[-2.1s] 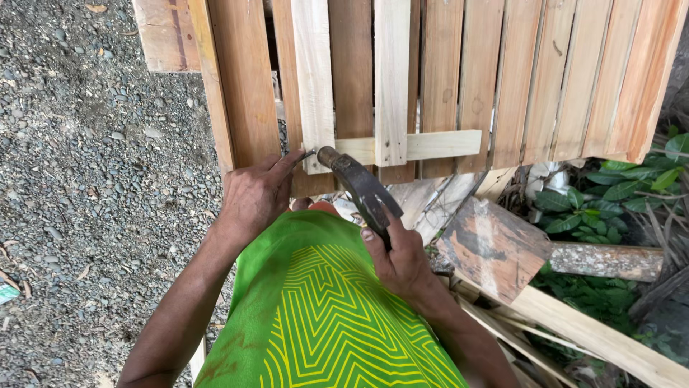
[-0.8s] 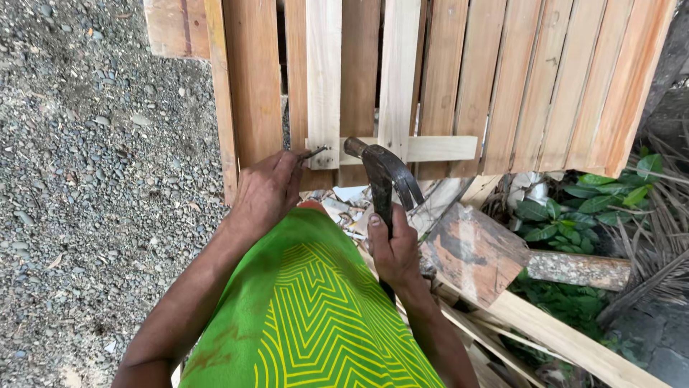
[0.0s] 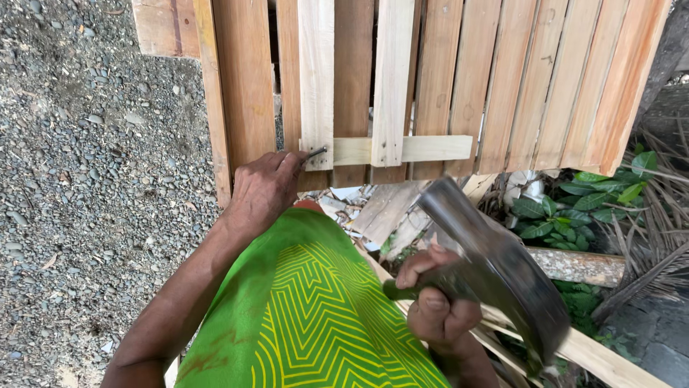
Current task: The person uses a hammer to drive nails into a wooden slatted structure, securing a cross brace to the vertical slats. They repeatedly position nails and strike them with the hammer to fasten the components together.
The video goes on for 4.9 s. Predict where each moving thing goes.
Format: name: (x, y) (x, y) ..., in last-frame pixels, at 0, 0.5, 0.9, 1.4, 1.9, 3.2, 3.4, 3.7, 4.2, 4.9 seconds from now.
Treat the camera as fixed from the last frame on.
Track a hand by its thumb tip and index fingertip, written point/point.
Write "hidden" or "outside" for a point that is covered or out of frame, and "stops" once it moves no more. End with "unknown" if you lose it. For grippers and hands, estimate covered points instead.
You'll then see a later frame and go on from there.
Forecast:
claw hammer with black handle: (479, 269) (379, 203) (379, 207) (453, 282) (392, 204) (366, 208) (406, 203) (444, 189) (437, 183) (386, 212)
large metal nail: (315, 153) (311, 176) (309, 172) (311, 171) (308, 173) (317, 172) (324, 169) (326, 175) (301, 171) (320, 175)
left hand: (292, 173)/(303, 157) (287, 201)/(303, 174) (290, 198)/(301, 168) (288, 194)/(302, 170) (293, 182)/(290, 171) (310, 181)/(309, 177) (308, 185)/(309, 168) (318, 201)/(316, 177) (288, 179)/(291, 177) (308, 188)/(306, 180)
right hand: (425, 281)/(426, 254) (372, 230)/(375, 228) (376, 237)/(373, 228) (405, 288)/(405, 277) (386, 236)/(387, 215) (370, 236)/(378, 215) (396, 231)/(395, 221) (413, 203)/(418, 204) (411, 193)/(415, 194) (382, 237)/(382, 219)

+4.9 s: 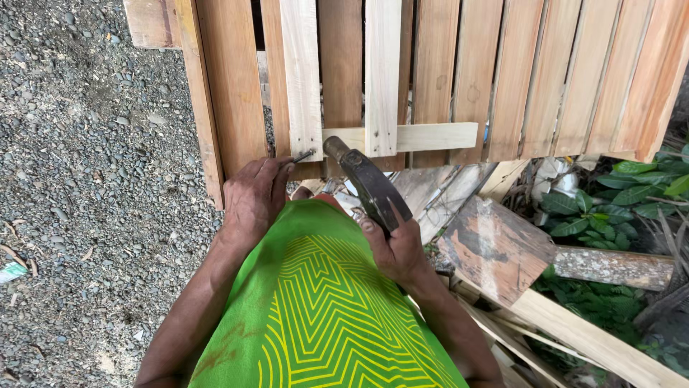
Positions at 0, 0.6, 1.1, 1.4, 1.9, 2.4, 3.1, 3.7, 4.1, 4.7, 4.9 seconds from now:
claw hammer with black handle: (374, 194) (397, 211) (377, 199) (362, 192) (381, 189) (439, 198) (440, 206) (426, 191) (439, 199) (473, 212) (521, 263)
large metal nail: (304, 156) (302, 155) (302, 154) (301, 157) (301, 163) (348, 166) (369, 148) (368, 143) (370, 135) stops
left hand: (291, 169)/(289, 161) (291, 176)/(287, 160) (286, 173)/(288, 160) (288, 172)/(288, 158) (288, 177)/(286, 169) (328, 182)/(336, 167) (341, 164)/(357, 145) (343, 162)/(357, 143) (352, 147)/(357, 135) stops
right hand: (369, 220)/(370, 202) (382, 249)/(377, 221) (366, 228)/(364, 230) (364, 221)/(363, 214) (374, 217)/(372, 211) (422, 221)/(419, 214) (428, 232)/(423, 218) (417, 215)/(413, 212) (430, 218)/(422, 214) (457, 241)/(444, 225) (464, 245)/(448, 236)

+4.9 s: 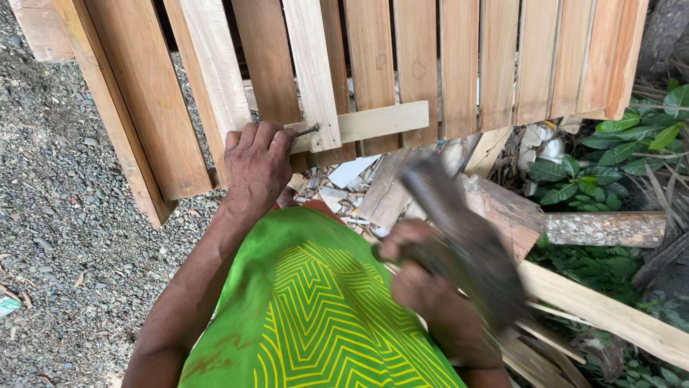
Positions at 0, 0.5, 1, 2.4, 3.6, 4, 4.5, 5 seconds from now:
claw hammer with black handle: (458, 250) (391, 175) (391, 172) (403, 183) (406, 169) (427, 127) (419, 171) (433, 190)
large metal nail: (307, 131) (311, 130) (319, 128) (322, 135) (317, 154) (307, 144) (271, 153) (284, 172)
pale wooden slat frame with cross braces: (312, 69) (312, 69) (312, 69) (312, 69) (312, 69) (305, 67) (262, 72) (270, 52)
left hand: (285, 147)/(291, 134) (291, 143)/(293, 133) (294, 142)/(303, 126) (307, 142)/(306, 135) (301, 156)/(302, 145) (287, 145)/(283, 139) (260, 150)/(251, 147) (265, 173)/(267, 164)
right hand: (396, 238)/(383, 229) (384, 201)/(375, 202) (385, 196)/(376, 197) (396, 206)/(385, 206) (387, 188)/(387, 191) (404, 129)/(418, 136) (393, 164)/(402, 151) (409, 176)/(414, 163)

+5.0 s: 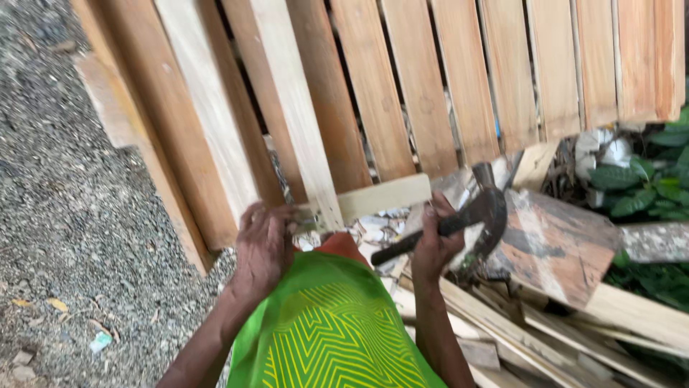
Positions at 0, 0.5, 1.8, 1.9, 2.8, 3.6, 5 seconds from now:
claw hammer with black handle: (456, 222) (359, 243) outside outside outside outside outside
large metal nail: (305, 221) (45, 97) outside outside outside outside outside
pale wooden slat frame with cross braces: (294, 108) outside stops
left hand: (288, 223)/(288, 216) (32, 114)/(31, 102) outside outside outside outside outside
right hand: (430, 210)/(434, 197) (345, 230)/(350, 226) outside outside outside outside outside

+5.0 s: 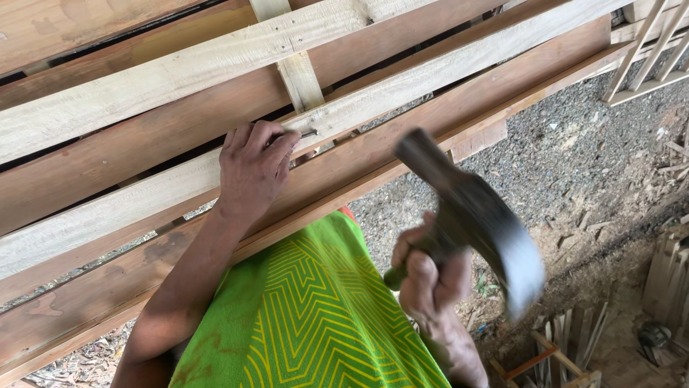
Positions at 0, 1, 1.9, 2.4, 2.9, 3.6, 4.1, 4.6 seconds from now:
claw hammer with black handle: (454, 226) (482, 244) (438, 188) (363, 170) (401, 193) (370, 178) (369, 121) (400, 88)
large metal nail: (307, 134) (305, 123) (320, 116) (316, 118) (324, 129) (310, 118) (266, 49) (269, 47)
left hand: (289, 147)/(294, 137) (289, 139)/(293, 130) (305, 128)/(308, 120) (309, 126)/(309, 120) (306, 141)/(312, 134) (293, 123)/(294, 116) (251, 56)/(249, 53) (256, 56)/(254, 54)
right hand: (428, 257)/(423, 230) (423, 261)/(424, 225) (424, 218)/(414, 200) (362, 196)/(371, 179) (393, 216)/(390, 206) (367, 205)/(376, 182) (366, 150)/(366, 148) (370, 125)/(367, 106)

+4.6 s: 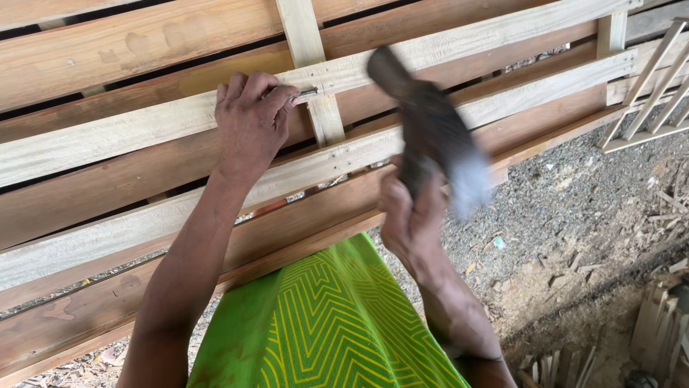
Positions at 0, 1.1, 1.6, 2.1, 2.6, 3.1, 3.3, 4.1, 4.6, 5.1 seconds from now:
claw hammer with black handle: (424, 145) (413, 133) (397, 118) (474, 112) (402, 110) (422, 132) (496, 151) (502, 61) (535, 77) (535, 77)
large metal nail: (307, 93) (302, 75) (318, 67) (319, 68) (320, 68) (324, 84) (324, 84) (352, 34) (391, 64) (425, 90)
left hand: (294, 99)/(294, 97) (293, 78)/(290, 76) (309, 72)/(303, 71) (305, 73)/(305, 75) (300, 82)/(304, 77) (309, 87)/(310, 88) (308, 84)/(310, 86) (347, 43)/(341, 40) (408, 126)/(402, 121) (412, 98)/(429, 53)
right hand: (395, 174)/(393, 157) (382, 154)/(381, 140) (389, 146)/(386, 160) (444, 167)/(433, 157) (395, 144)/(392, 148) (409, 169)/(401, 176) (444, 195)/(435, 176) (489, 80)/(510, 76) (428, 122)/(440, 96) (433, 112)/(430, 104)

